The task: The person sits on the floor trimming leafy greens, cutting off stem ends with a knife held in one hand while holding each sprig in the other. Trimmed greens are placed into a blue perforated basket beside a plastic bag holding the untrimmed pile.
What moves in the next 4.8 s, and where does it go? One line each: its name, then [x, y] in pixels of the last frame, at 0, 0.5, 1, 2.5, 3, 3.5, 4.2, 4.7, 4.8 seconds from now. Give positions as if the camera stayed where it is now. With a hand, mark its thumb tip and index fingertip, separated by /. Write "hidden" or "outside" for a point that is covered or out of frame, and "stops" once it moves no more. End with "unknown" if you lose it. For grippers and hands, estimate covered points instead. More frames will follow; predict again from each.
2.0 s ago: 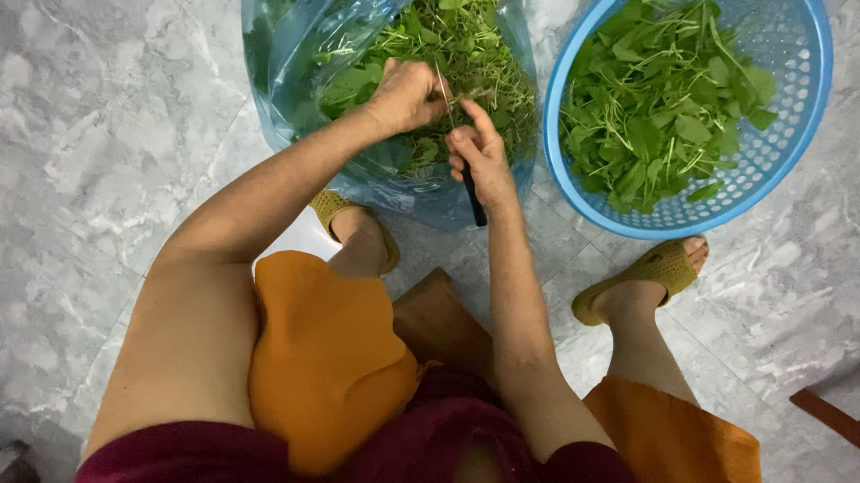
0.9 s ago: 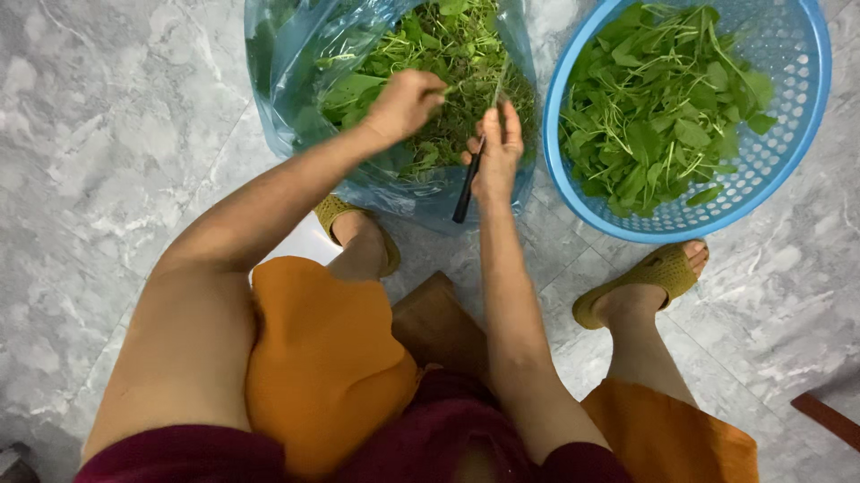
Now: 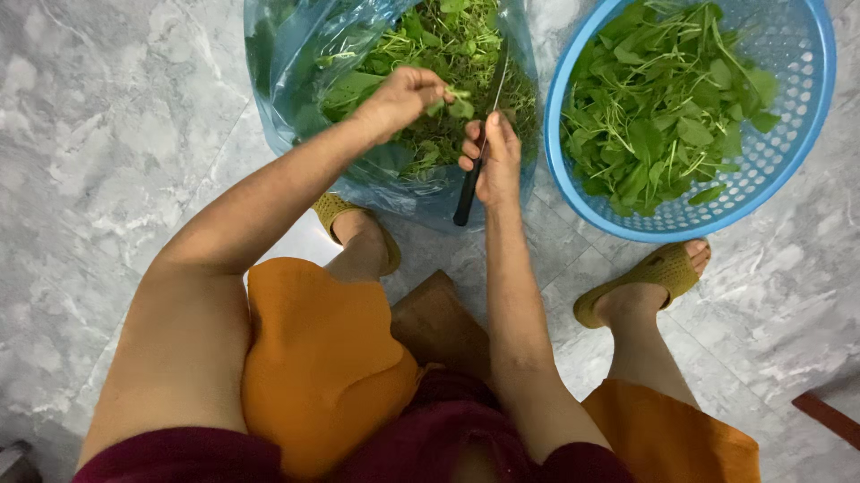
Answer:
black-handled knife: [484, 134] [474, 130] [494, 143] [465, 131] [462, 132] [467, 139] [468, 157] [482, 134] [482, 133]
small bunch of leafy sprigs: [454, 101] [441, 98] [412, 49] [428, 88] [431, 92] [442, 107] hidden hidden hidden
left hand: [445, 92]/[452, 98] [445, 91]/[452, 99] [409, 70]/[415, 63] [439, 109]/[437, 105] [446, 110]/[444, 106] [453, 119]/[453, 119] [634, 108]/[632, 62] [393, 109]/[387, 76] [395, 108]/[389, 81]
right hand: [494, 114]/[484, 110] [481, 117]/[478, 95] [506, 113]/[503, 97] [466, 125]/[462, 106] [464, 128]/[461, 102] [472, 121]/[469, 98] [484, 123]/[473, 108] [496, 120]/[485, 104] [497, 115]/[477, 110]

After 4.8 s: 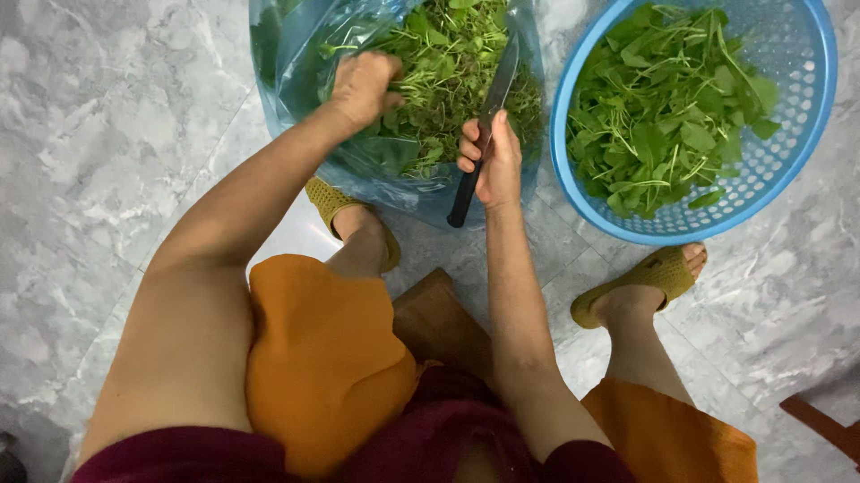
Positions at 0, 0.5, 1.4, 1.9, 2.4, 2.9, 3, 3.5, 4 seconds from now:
black-handled knife: [485, 131] [471, 131] [484, 140] [470, 136] [462, 133] [457, 132] [456, 133] [459, 136] [476, 135]
handful of leafy sprigs: hidden [402, 92] [402, 91] [417, 76] [423, 99] [432, 99] [432, 99] hidden hidden
left hand: [398, 103]/[393, 77] [401, 95]/[393, 85] [405, 92]/[406, 85] [411, 79]/[405, 70] [425, 109]/[421, 89] [448, 105]/[446, 102] [446, 105]/[446, 102] [442, 109]/[447, 105] [416, 92]/[411, 77]
right hand: [501, 114]/[481, 109] [483, 116]/[470, 94] [500, 120]/[490, 100] [478, 123]/[461, 105] [475, 122]/[459, 98] [465, 125]/[456, 104] [462, 125]/[456, 102] [466, 117]/[461, 100] [486, 117]/[477, 100]

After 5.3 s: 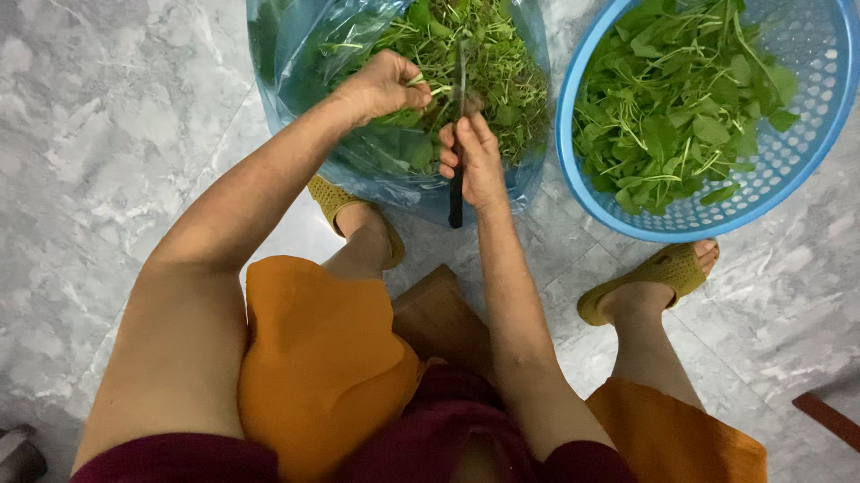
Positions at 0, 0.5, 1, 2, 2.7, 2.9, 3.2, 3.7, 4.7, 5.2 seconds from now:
black-handled knife: [460, 131] [451, 136] [459, 134] [465, 135] [474, 135] [490, 129] [485, 123] [492, 120] [527, 107] [524, 135]
handful of leafy sprigs: [421, 86] [428, 91] [435, 102] [436, 96] [437, 113] [432, 111] [434, 110] [433, 93] [408, 92] [551, 61]
left hand: [429, 100]/[423, 100] [436, 109]/[425, 105] [438, 113]/[435, 112] [454, 115]/[451, 110] [461, 113]/[460, 115] [461, 102]/[457, 108] [463, 98]/[458, 100] [454, 79]/[448, 82] [432, 68]/[427, 81] [612, 11]/[593, 24]
right hand: [462, 120]/[456, 107] [451, 123]/[445, 110] [464, 114]/[454, 105] [477, 123]/[458, 99] [480, 110]/[466, 100] [470, 115]/[469, 111] [443, 121]/[467, 113] [464, 114]/[465, 113] [507, 94]/[514, 74] [508, 111]/[507, 117]

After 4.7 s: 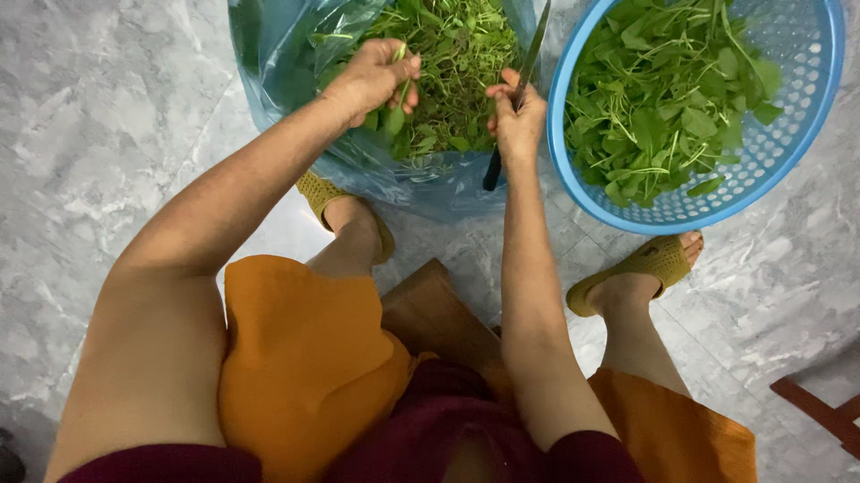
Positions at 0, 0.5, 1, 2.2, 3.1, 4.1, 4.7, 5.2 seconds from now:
black-handled knife: [517, 99] [514, 127] [521, 125] [549, 124] [532, 123] [527, 121] [524, 122] [494, 120]
handful of leafy sprigs: [396, 83] [542, 52] hidden hidden hidden hidden hidden hidden
small green sprig: hidden hidden hidden hidden [494, 103] [494, 113] [494, 113] [478, 116]
left hand: [421, 58]/[416, 72] [602, 1]/[583, 15] unknown
right hand: [497, 85]/[504, 66] [498, 103]/[497, 109] [500, 113]/[500, 113] [522, 117]/[520, 111] [505, 120]/[503, 115] [500, 117]/[499, 118] [496, 116]/[498, 118] [484, 120]/[491, 114]

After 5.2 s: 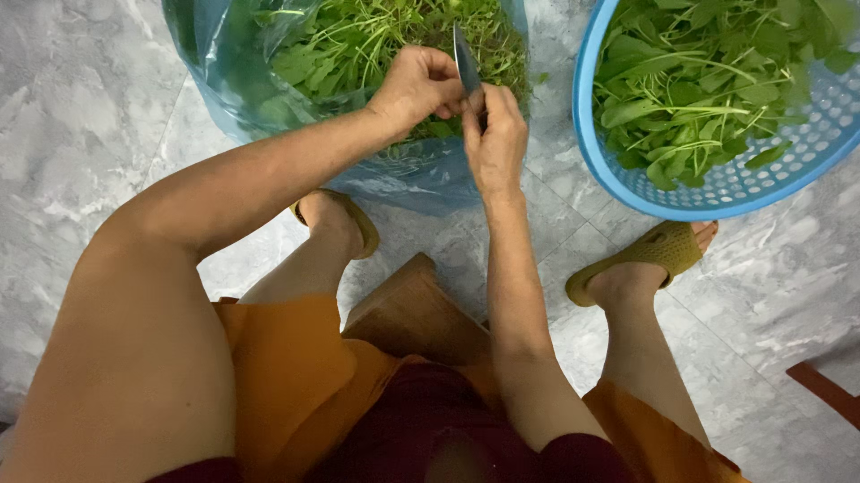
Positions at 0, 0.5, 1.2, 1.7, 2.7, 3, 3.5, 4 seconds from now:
black-handled knife: [477, 102] [486, 107] [480, 111] [459, 109] [465, 114] [463, 114] [451, 116] [454, 113]
small green sprig: [461, 97] [457, 88] [421, 59] [436, 97] [419, 112] [406, 93] [405, 106] [407, 105]
left hand: [467, 86]/[465, 88] [455, 75]/[453, 74] [421, 45]/[418, 41] [425, 73]/[426, 65] [407, 122]/[414, 106] [395, 88]/[404, 73] [405, 100]/[411, 94] [418, 122]/[422, 117]
right hand: [467, 103]/[474, 96] [464, 105]/[473, 82] [458, 123]/[475, 109] [420, 135]/[450, 72] [432, 97]/[435, 90] [414, 109]/[420, 104] [403, 128]/[407, 118] [414, 113]/[428, 112]

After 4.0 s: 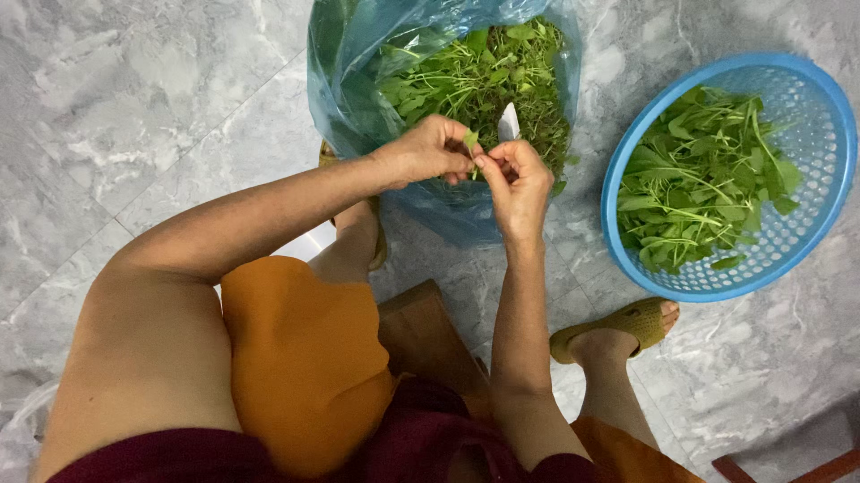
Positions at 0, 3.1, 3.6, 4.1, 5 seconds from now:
black-handled knife: [513, 164] [512, 174] [513, 180] [528, 165] [489, 137]
broad-leafed sprig: hidden hidden hidden [486, 88] [460, 120]
right hand: [480, 155]/[492, 157] [503, 176]/[522, 162] [503, 188]/[541, 168] [518, 168]/[522, 167] [481, 153]/[505, 111]

